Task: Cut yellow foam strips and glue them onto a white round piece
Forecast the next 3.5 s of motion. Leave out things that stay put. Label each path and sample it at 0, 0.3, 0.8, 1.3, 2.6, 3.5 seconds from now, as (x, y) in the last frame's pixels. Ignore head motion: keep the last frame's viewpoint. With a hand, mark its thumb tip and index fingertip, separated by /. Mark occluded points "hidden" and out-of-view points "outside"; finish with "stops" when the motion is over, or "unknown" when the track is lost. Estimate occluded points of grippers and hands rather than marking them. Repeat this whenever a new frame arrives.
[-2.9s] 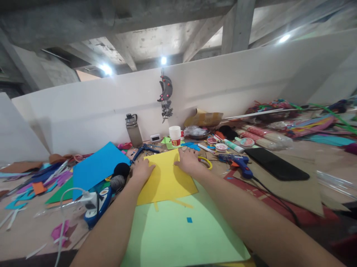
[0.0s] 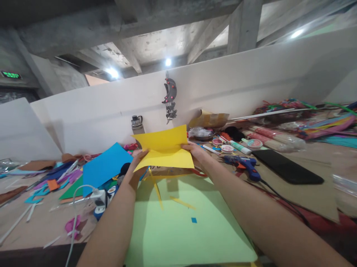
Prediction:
yellow sheet: (163, 149) (168, 139) (155, 151) (157, 152) (170, 153) (170, 157)
right hand: (180, 147)/(177, 142) (183, 143)/(182, 138) (181, 154)/(171, 148) (177, 158)/(169, 150) (176, 148)/(175, 145) (174, 151)/(175, 148)

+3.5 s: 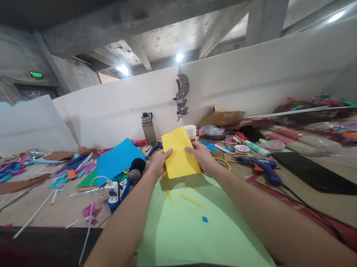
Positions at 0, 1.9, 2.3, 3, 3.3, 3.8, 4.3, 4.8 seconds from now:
yellow sheet: (180, 154) (178, 157) (179, 157) (179, 153) (177, 152) (177, 150) (180, 144) (182, 140)
left hand: (174, 150)/(176, 150) (171, 149)/(173, 147) (170, 148)/(173, 147) (177, 153)/(176, 150) (174, 150)/(174, 147) (172, 150)/(174, 148) (179, 156)/(178, 151) (160, 141)/(169, 144)
right hand: (185, 148)/(185, 145) (183, 151)/(182, 149) (183, 151)/(182, 150) (184, 149)/(184, 149) (183, 150)/(182, 152) (185, 147)/(186, 153) (189, 142)/(188, 145) (192, 144)/(192, 142)

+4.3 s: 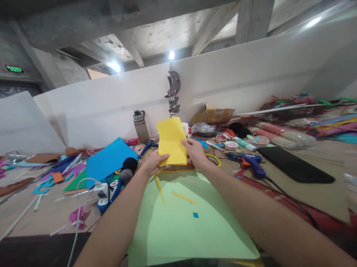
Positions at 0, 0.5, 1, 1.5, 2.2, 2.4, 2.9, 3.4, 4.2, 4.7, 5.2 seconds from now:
yellow sheet: (172, 142) (174, 138) (177, 136) (175, 136) (172, 133) (167, 136) (160, 140) (159, 139) (168, 146) (162, 147) (143, 138)
thin yellow strip: (160, 190) (160, 190) (160, 190) (160, 190) (160, 190) (160, 190) (160, 190) (160, 190) hidden hidden (161, 200)
left hand: (171, 155)/(170, 149) (152, 140)/(161, 143) (167, 149)/(167, 146) (169, 150)/(169, 145) (165, 145)/(164, 141) (166, 145)/(163, 139) (156, 142)/(154, 138) (157, 144)/(154, 138) (163, 151)/(164, 144) (155, 145)/(156, 141) (137, 139)/(136, 135)
right hand: (181, 140)/(180, 143) (183, 142)/(184, 140) (183, 139)/(185, 137) (184, 140)/(185, 139) (182, 141)/(184, 139) (177, 144)/(179, 143) (173, 150)/(175, 148) (171, 152)/(173, 153) (176, 146)/(176, 128) (178, 149)/(175, 136) (152, 212)/(148, 185)

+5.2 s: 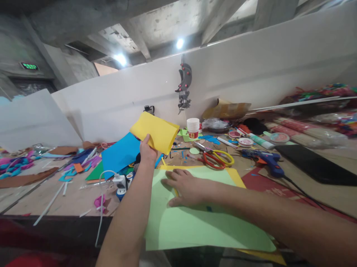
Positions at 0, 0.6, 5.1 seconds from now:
yellow sheet: (155, 133) (154, 133) (207, 189)
light green sheet: (200, 208) (200, 208) (204, 129)
left hand: (149, 134)/(148, 130) (150, 134)/(150, 130) (211, 216)/(202, 194)
right hand: (168, 202)/(162, 178) (186, 162)/(180, 150) (218, 118)/(217, 116)

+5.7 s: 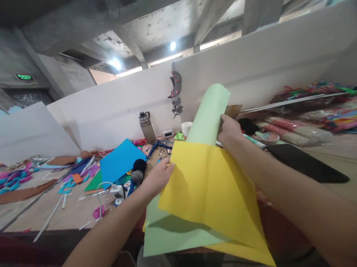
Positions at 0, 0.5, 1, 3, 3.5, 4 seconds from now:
yellow sheet: (212, 189) (198, 209) (205, 208) (199, 210) stops
light green sheet: (205, 119) (198, 107) (168, 124) (181, 159) (185, 164) (182, 158)
left hand: (177, 163)/(181, 165) (161, 186)/(159, 178) (220, 231)/(210, 192) (194, 162)/(195, 168) unknown

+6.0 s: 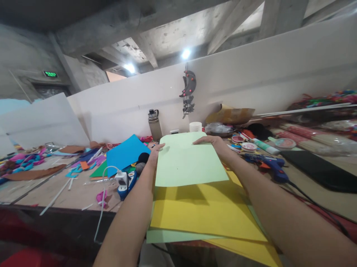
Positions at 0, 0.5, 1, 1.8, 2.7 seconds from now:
light green sheet: (187, 159) (179, 143) (176, 143) (174, 141) (175, 147)
right hand: (197, 148)/(194, 144) (194, 144)/(192, 131) (196, 148)/(187, 137) (178, 166)/(165, 163) (200, 138)/(207, 118)

